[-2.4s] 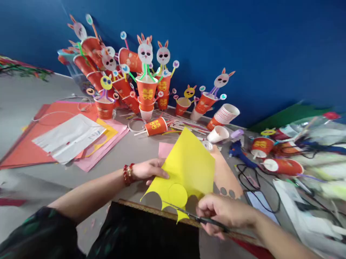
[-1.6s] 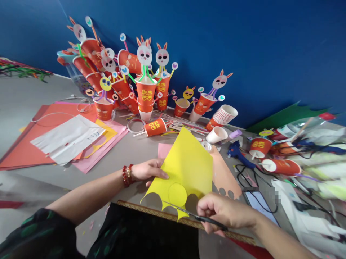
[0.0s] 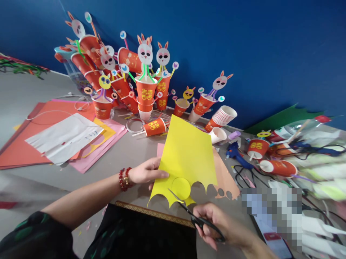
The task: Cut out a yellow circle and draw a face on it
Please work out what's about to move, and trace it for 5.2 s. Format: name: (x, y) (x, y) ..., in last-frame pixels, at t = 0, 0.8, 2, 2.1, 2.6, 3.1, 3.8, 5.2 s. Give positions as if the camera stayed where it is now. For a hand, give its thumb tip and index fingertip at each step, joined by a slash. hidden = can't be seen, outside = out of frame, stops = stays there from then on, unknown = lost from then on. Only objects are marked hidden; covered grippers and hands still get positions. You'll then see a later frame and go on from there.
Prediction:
yellow paper sheet: (185, 158) (187, 158) (183, 149) (183, 149) (185, 151) (185, 149) (188, 149) (180, 149)
black-handled scissors: (192, 214) (191, 214) (188, 209) (188, 209) (188, 211) (188, 209) stops
left hand: (170, 175)/(174, 176) (171, 176)/(176, 175) (170, 172)/(174, 168) (170, 172)/(175, 168) (171, 174)/(175, 173) (170, 175)/(175, 170) (171, 173)/(174, 170) (172, 177)/(176, 168)
right hand: (198, 231)/(201, 231) (197, 227)/(202, 228) (200, 225)/(191, 228) (200, 224)/(190, 228) (199, 226)/(190, 229) (196, 227)/(191, 224) (191, 223)/(193, 221) (197, 221)/(187, 221)

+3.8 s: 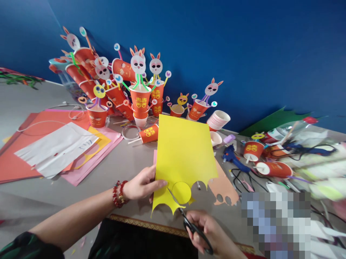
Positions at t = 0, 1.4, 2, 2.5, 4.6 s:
yellow paper sheet: (183, 156) (175, 157) (175, 155) (177, 154) (176, 152)
right hand: (189, 236)/(192, 233) (195, 233)/(185, 233) (191, 230)/(183, 231) (190, 235)/(184, 231) unknown

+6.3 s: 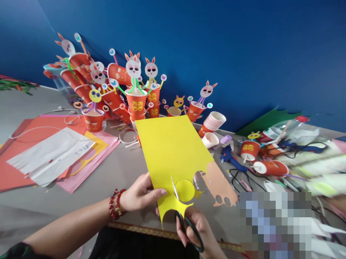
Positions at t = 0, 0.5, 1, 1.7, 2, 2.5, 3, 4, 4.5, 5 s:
yellow paper sheet: (170, 154) (170, 154) (168, 154) (165, 156) (165, 151) (164, 158) (162, 153) (158, 154) (158, 152) (156, 154)
black-handled scissors: (181, 217) (181, 217) (181, 216) (180, 214) (180, 213) (182, 216) (184, 218) (186, 220) (187, 218) (189, 220)
left hand: (164, 192)/(168, 183) (164, 192)/(168, 182) (164, 192)/(168, 183) (166, 193)/(168, 185) (165, 192)/(168, 186) (160, 183)/(162, 177) (162, 185)/(164, 186) (164, 187)/(168, 190) (165, 188)/(168, 193) (166, 190)/(167, 196)
right hand: (187, 231)/(179, 228) (183, 229)/(181, 227) (182, 227)/(179, 229) (186, 231)/(176, 230) (185, 226)/(176, 230) (181, 225)/(179, 226) (184, 227)/(180, 233) (187, 230)/(180, 225) (184, 227)/(178, 227) (189, 228)/(180, 223)

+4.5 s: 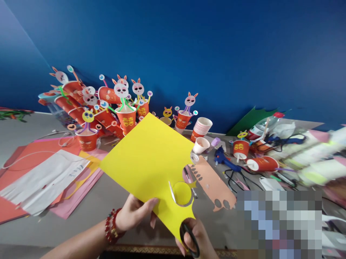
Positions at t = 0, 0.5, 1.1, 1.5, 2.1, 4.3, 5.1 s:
yellow paper sheet: (150, 163) (148, 165) (151, 170) (156, 172) (150, 174) (150, 176) (146, 176)
black-handled scissors: (184, 227) (186, 229) (195, 227) (200, 229) (192, 239) (196, 234) (198, 232)
left hand: (158, 198)/(163, 203) (159, 200)/(163, 206) (152, 193)/(159, 205) (156, 192)/(158, 216) (158, 198)/(161, 227) (144, 193)/(151, 223) (153, 197)/(154, 230)
right hand: (180, 237)/(177, 239) (185, 237)/(179, 235) (196, 231)/(178, 237) (198, 223)/(177, 244) (189, 231)/(179, 233) (185, 219)/(190, 232) (185, 217)/(190, 235)

